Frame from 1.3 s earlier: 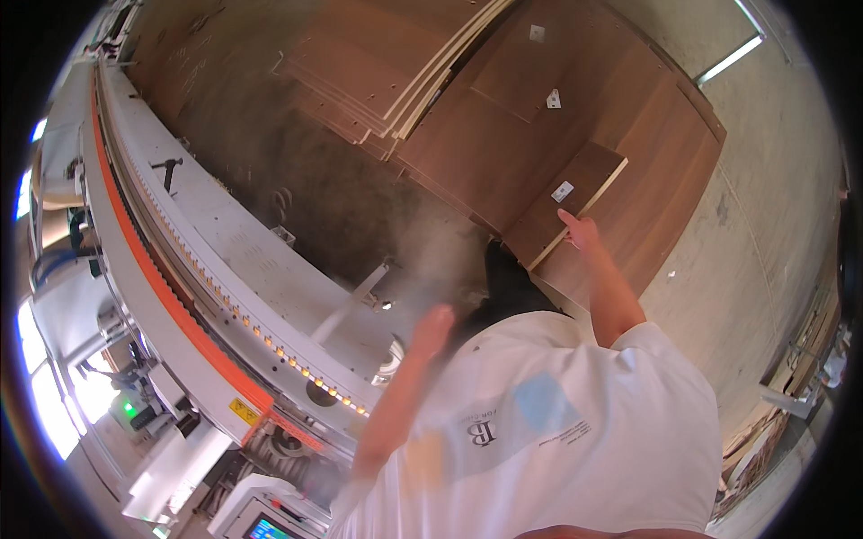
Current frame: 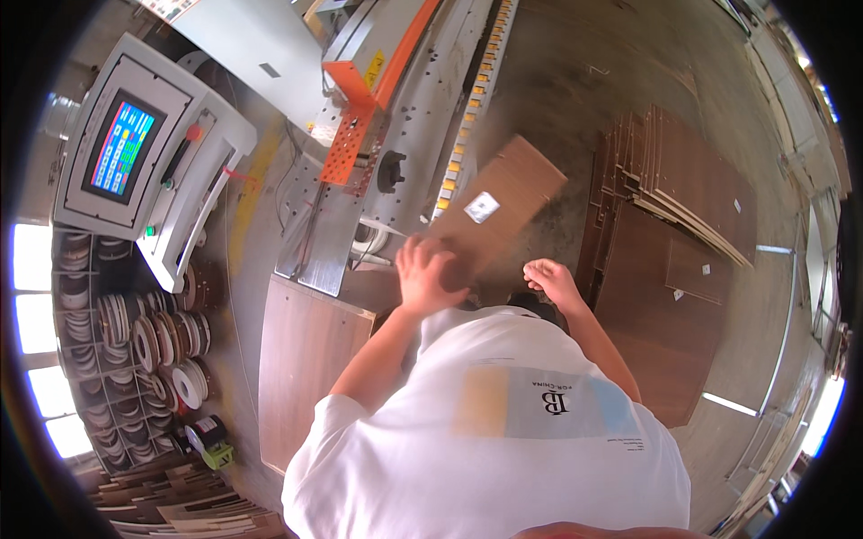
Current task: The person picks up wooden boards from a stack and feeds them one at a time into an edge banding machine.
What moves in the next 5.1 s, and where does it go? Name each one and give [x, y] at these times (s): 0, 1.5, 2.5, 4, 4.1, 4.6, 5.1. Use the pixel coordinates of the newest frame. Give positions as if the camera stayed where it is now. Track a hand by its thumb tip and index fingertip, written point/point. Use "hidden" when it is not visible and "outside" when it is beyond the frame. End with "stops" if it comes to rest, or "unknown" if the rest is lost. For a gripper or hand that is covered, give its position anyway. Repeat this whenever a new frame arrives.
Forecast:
narrow brown wooden board: [672, 294] [672, 294] [672, 294] [632, 309] [640, 305] [613, 270] [468, 213]
left hand: [461, 287]/[454, 256] [431, 205]/[424, 183] [433, 206]/[417, 182] [441, 209]/[429, 178] [440, 211]/[430, 180] [490, 272]/[480, 251] [429, 288]/[432, 273]
right hand: [529, 267]/[527, 272] [567, 321]/[564, 329] [646, 295]/[649, 298] [625, 322]/[615, 326] [633, 312]/[625, 320] [619, 282]/[612, 287] [501, 240]/[495, 239]

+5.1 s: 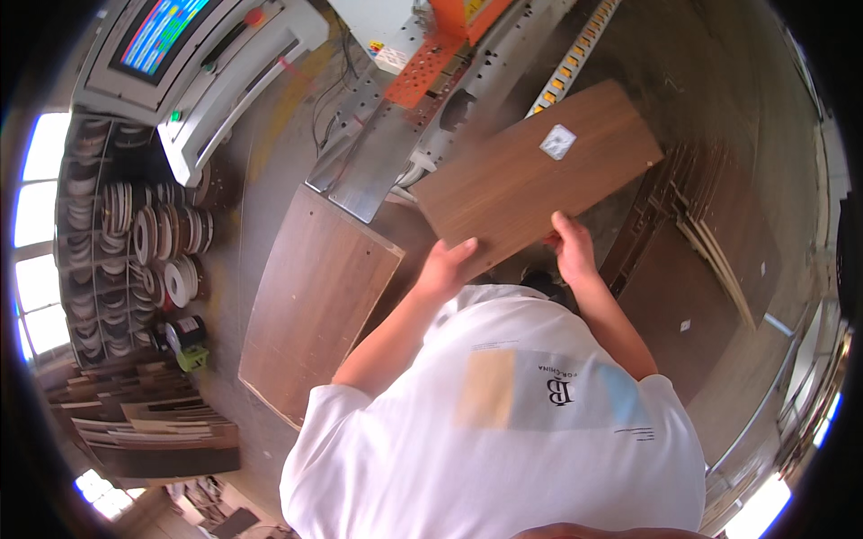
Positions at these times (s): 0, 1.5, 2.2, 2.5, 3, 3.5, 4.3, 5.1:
narrow brown wooden board: [539, 178] [408, 139] [469, 85] [501, 73] [501, 73] hidden hidden hidden
large brown board with sticker: [677, 310] [677, 310] [677, 310] [677, 310] [677, 310] [670, 314] [641, 333] [606, 331]
left hand: [474, 241]/[477, 226] [405, 206]/[398, 185] [465, 130]/[470, 117] [541, 222]/[543, 214] [538, 307]/[541, 311] [604, 292]/[600, 288] [543, 318]/[537, 306] [493, 307]/[486, 311]
right hand: [557, 216]/[548, 212] [588, 314]/[586, 315] [544, 354]/[539, 356] [535, 374]/[530, 375] [507, 400]/[504, 396] [468, 428]/[463, 423] [523, 411]/[519, 408] [582, 393]/[572, 378]

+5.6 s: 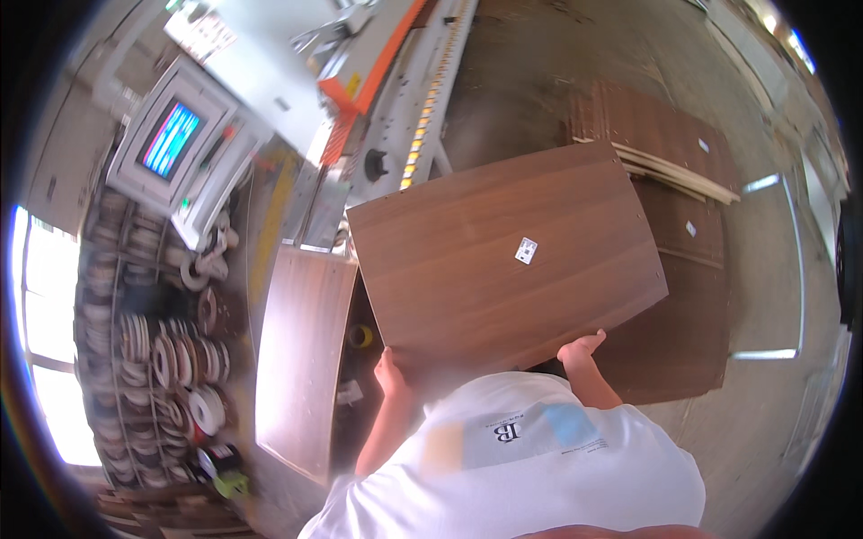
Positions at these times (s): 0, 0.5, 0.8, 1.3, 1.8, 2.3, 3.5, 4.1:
large brown board with sticker: [510, 263] [399, 288] [370, 281] [367, 256] [378, 210] [390, 174] [466, 55] [466, 55]
wide brown wooden board: [674, 323] [674, 323] hidden hidden hidden hidden [634, 335] [632, 340]
left hand: [389, 348]/[400, 349] [377, 414]/[385, 408] [402, 424]/[422, 430] [406, 414]/[422, 414] [412, 359]/[428, 362] [437, 313]/[444, 317] [449, 359]/[449, 362] [464, 365]/[464, 366]
right hand: [602, 329]/[584, 319] [535, 271]/[512, 265] [487, 244]/[484, 249] [470, 239]/[474, 248] [473, 188]/[475, 196] [520, 235]/[519, 239] [585, 394]/[580, 407] [604, 408]/[590, 418]

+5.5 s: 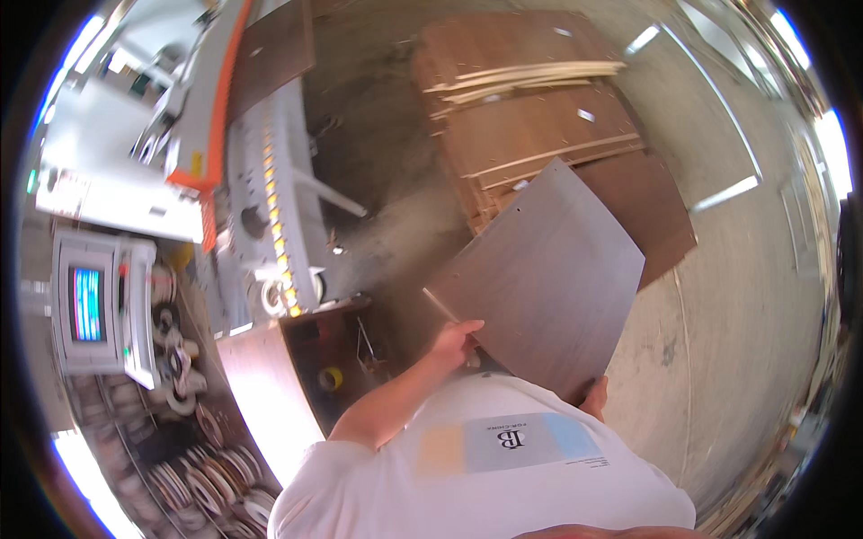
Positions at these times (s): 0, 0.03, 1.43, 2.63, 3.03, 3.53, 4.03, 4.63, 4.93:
wide brown wooden board: [542, 283] [536, 281] [318, 271] [313, 210] [270, 66] stops
long brown wooden board: [641, 202] [641, 202] [641, 202] [641, 202] [641, 202] [574, 256] [586, 253] [596, 254] [573, 258]
left hand: [479, 323]/[483, 319] [474, 325]/[478, 320] [318, 407]/[323, 403] [316, 405]/[321, 405] [371, 394]/[377, 391] [385, 399]/[387, 400] [409, 367]/[411, 367] [487, 300]/[486, 302] [450, 310]/[448, 311]
right hand: [607, 371]/[592, 373] [605, 369]/[592, 371] [392, 332]/[403, 321] [369, 248]/[375, 247] [485, 309]/[484, 314] [542, 338]/[534, 347] [541, 335]/[525, 345] [518, 335]/[497, 340] [570, 331]/[549, 329]

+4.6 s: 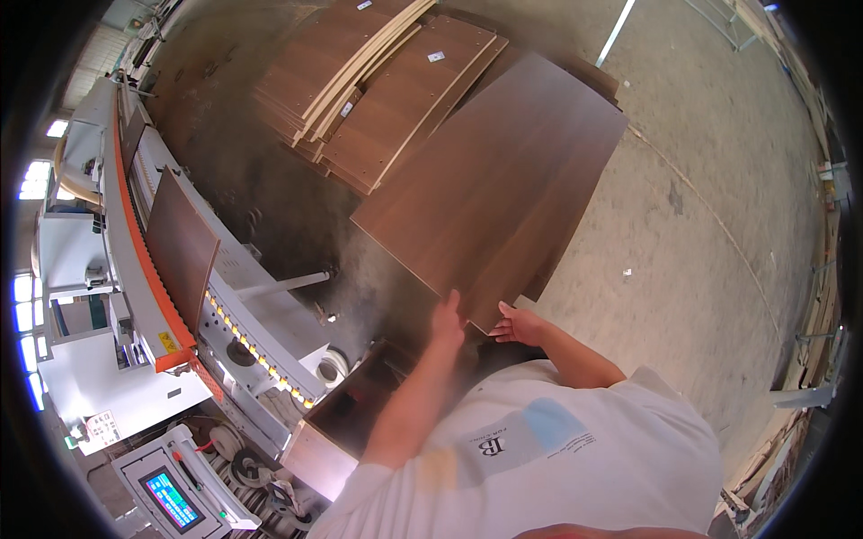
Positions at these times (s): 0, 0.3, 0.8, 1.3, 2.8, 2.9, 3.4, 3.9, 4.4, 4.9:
long brown wooden board: [499, 189] [481, 209] [428, 275] [382, 321] [318, 419] [309, 416] [284, 399] [264, 385] [163, 240] [163, 240]
left hand: [453, 289]/[457, 289] [426, 321]/[428, 321] [368, 403]/[380, 399] [395, 452]/[403, 441] [466, 470]/[468, 456] [462, 465]/[465, 452] [413, 449]/[418, 432] [390, 413]/[398, 402] [462, 422]/[456, 422] [427, 365]/[431, 367]
right hand: [504, 299]/[490, 315] [554, 259]/[535, 269] [548, 259]/[529, 258] [498, 245]/[486, 250] [323, 341]/[336, 339] [314, 336]/[326, 334] [281, 311]/[292, 306] [375, 295]/[386, 297] [506, 313]/[519, 308] [547, 311]/[552, 318]

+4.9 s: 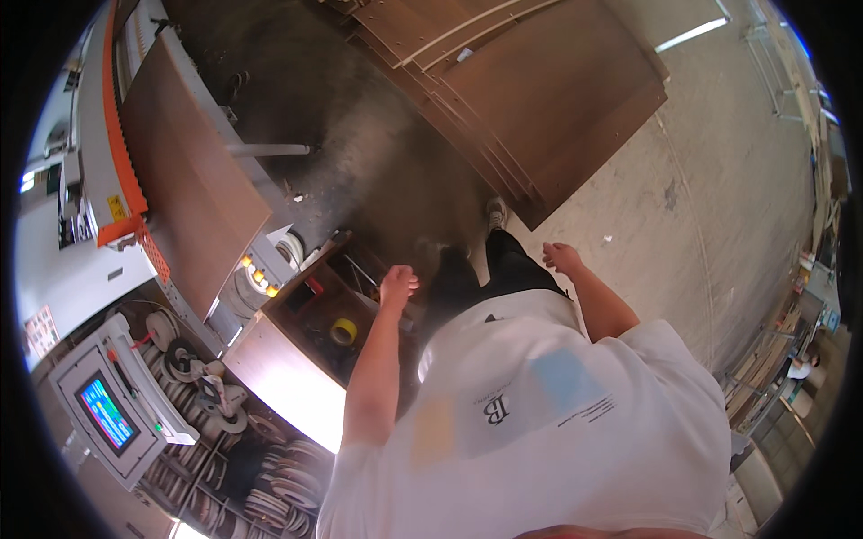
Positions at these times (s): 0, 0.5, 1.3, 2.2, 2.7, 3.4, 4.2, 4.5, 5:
wide brown wooden board: [560, 108] [569, 108] [618, 104] [652, 173] [424, 183] [274, 329] [249, 333] [241, 319] [236, 263]
left hand: [409, 268]/[412, 270] [452, 314]/[453, 316] [467, 257]/[468, 257] [505, 227]/[507, 217] [436, 302]/[446, 296] [356, 368]/[357, 353] [352, 390]/[359, 384] stops
right hand: [544, 244]/[545, 253] [557, 188]/[552, 201] [581, 233]/[563, 242] [646, 251]/[630, 257] [594, 179]/[582, 184] [421, 221]/[431, 216] [386, 293]/[387, 276] [375, 281]/[380, 261] [336, 227]/[342, 208]

